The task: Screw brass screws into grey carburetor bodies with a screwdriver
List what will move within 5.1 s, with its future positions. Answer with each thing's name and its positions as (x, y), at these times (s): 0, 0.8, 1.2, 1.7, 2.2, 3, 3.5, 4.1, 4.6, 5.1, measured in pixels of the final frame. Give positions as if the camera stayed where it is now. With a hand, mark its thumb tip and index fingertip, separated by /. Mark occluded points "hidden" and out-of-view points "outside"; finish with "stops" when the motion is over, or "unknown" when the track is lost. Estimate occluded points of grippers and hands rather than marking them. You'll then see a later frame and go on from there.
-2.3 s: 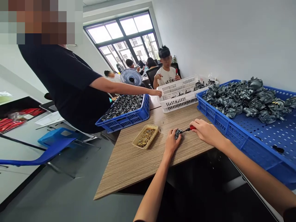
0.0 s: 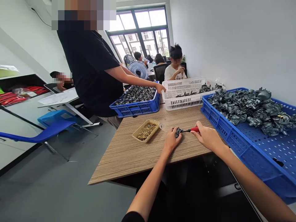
yellow tray of brass screws: (146, 131) (146, 131) (146, 131) (146, 131) (146, 131) (146, 131) (146, 131) (146, 131) (146, 130) (158, 122)
left hand: (180, 133)/(180, 127) (180, 133)/(180, 127) (180, 133)/(179, 127) (180, 133)/(179, 126) (180, 132)/(179, 127) (179, 132)/(179, 127) (179, 132)/(179, 126) (179, 132)/(179, 126) (144, 137)/(138, 135) (163, 134)/(155, 128)

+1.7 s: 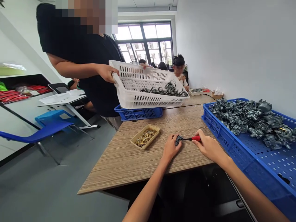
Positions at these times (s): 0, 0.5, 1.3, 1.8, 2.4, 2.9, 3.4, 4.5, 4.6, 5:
yellow tray of brass screws: (145, 137) (145, 137) (145, 137) (145, 137) (145, 137) (146, 136) (158, 129) stops
left hand: (180, 141)/(180, 134) (180, 141)/(180, 135) (180, 141)/(180, 135) (180, 140)/(180, 134) (180, 140)/(179, 133) (143, 144)/(136, 142) (163, 141)/(155, 135) (180, 143)/(175, 132) stops

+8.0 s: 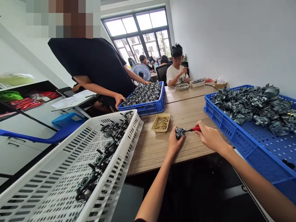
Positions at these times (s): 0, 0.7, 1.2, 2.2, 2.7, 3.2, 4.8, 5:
red-handled screwdriver: (194, 129) (194, 129) (194, 129) (194, 129) (200, 124) (200, 129) stops
left hand: (183, 135)/(178, 125) (183, 135)/(178, 125) (183, 135)/(177, 125) (183, 135)/(177, 125) (183, 136)/(178, 125) (170, 128)/(174, 127) (174, 132)/(175, 131) (175, 132)/(176, 131)
right hand: (196, 130)/(196, 129) (195, 130)/(197, 129) (195, 131)/(195, 128) (194, 131)/(198, 129) (201, 125)/(201, 123) (182, 137)/(185, 124) unknown

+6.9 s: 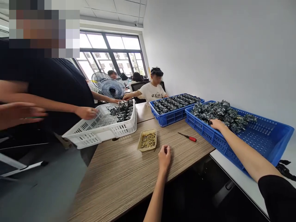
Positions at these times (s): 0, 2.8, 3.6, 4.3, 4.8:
grey carburetor body: (212, 122) (196, 110) (175, 144) (174, 146) (173, 147)
left hand: (169, 145)/(170, 148) (166, 145)/(168, 146) (166, 144)/(166, 142) (162, 144)/(166, 144) (146, 141)/(147, 140)
right hand: (209, 124)/(210, 123) (190, 117)/(196, 111) (170, 151)/(170, 142) (192, 138)/(193, 136) (193, 138)/(193, 136)

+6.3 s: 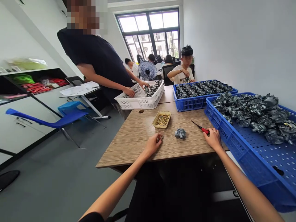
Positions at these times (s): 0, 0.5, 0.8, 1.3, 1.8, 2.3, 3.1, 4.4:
red-handled screwdriver: (202, 129) (202, 128) (202, 128) (202, 129) (202, 129) (202, 129) (194, 126) (194, 128)
left hand: (161, 139)/(163, 137) (160, 136)/(164, 137) (163, 137)/(166, 137) (179, 131)/(180, 131) (181, 131)/(184, 131) (184, 135)/(182, 129) (184, 134)/(183, 124) (185, 133)/(183, 125)
right hand: (205, 132)/(205, 131) (204, 131)/(206, 131) (204, 132)/(205, 131) (204, 132)/(205, 131) (204, 132)/(205, 132) (205, 132)/(205, 132) (202, 126)/(196, 122) (197, 127)/(200, 127)

